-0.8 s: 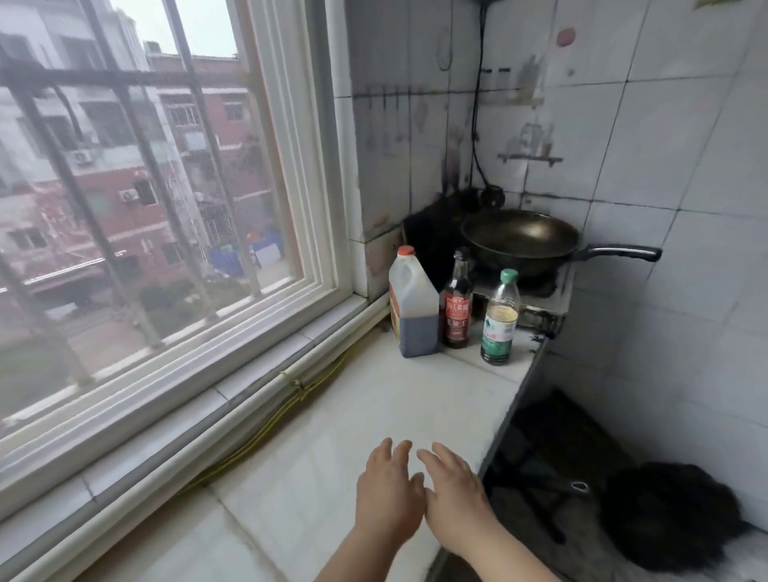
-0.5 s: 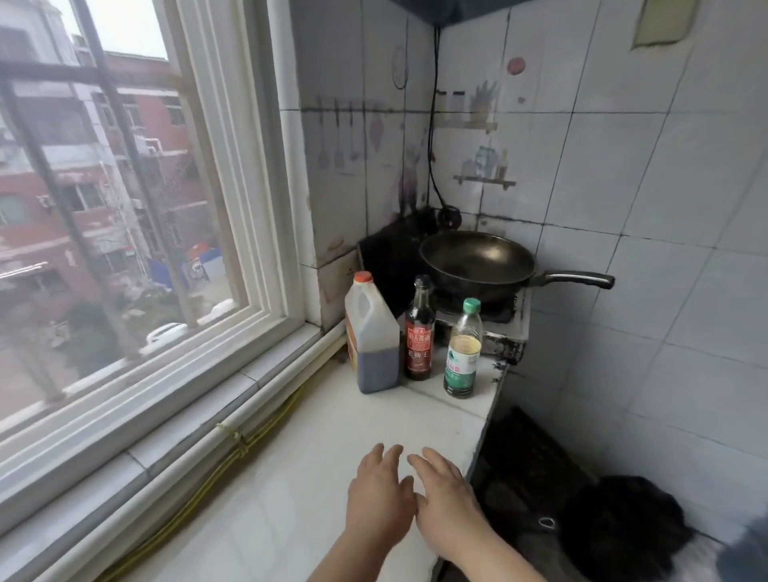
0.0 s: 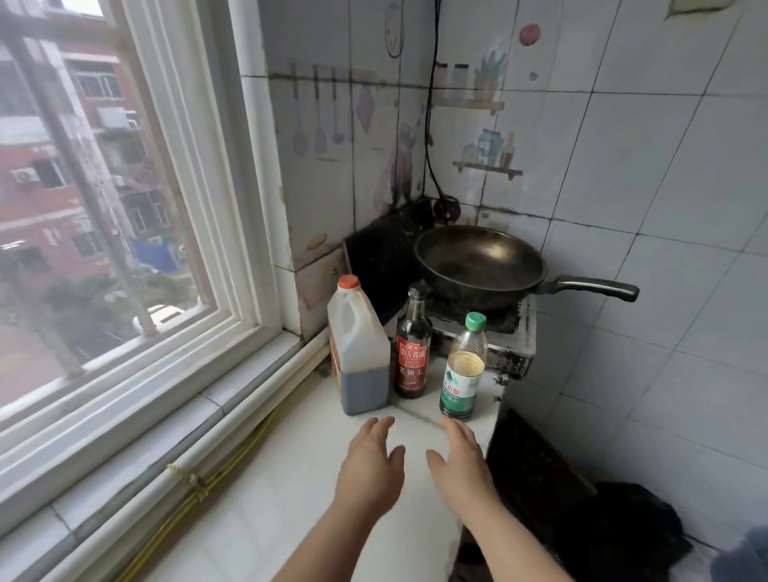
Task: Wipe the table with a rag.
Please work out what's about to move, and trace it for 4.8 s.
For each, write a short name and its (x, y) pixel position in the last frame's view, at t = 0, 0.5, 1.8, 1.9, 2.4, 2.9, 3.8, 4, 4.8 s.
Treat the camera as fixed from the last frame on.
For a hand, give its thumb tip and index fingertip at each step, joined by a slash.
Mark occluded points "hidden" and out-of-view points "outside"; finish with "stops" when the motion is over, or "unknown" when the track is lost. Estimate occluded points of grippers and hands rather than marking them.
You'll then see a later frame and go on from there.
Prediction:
large plastic jug with red cap: (359, 349) (359, 349) (365, 348) (366, 348) (393, 340) (395, 335) (375, 330) stops
dark soy sauce bottle with red label: (413, 347) (417, 348) (435, 364) stops
left hand: (400, 440)/(390, 408) (433, 314)/(404, 299) (372, 302)/(348, 312) (370, 303)/(355, 315) (398, 299)/(402, 296) (406, 296)/(410, 296) (457, 294)/(423, 271) (450, 309)/(442, 276) (451, 319)/(439, 272)
right hand: (432, 446)/(442, 408) (457, 387)/(482, 354) (445, 408)/(472, 376) (450, 409)/(475, 378) (459, 405)/(478, 373) (458, 398)/(476, 372) (457, 397)/(471, 376) (455, 396)/(468, 379) (449, 411)/(466, 383)

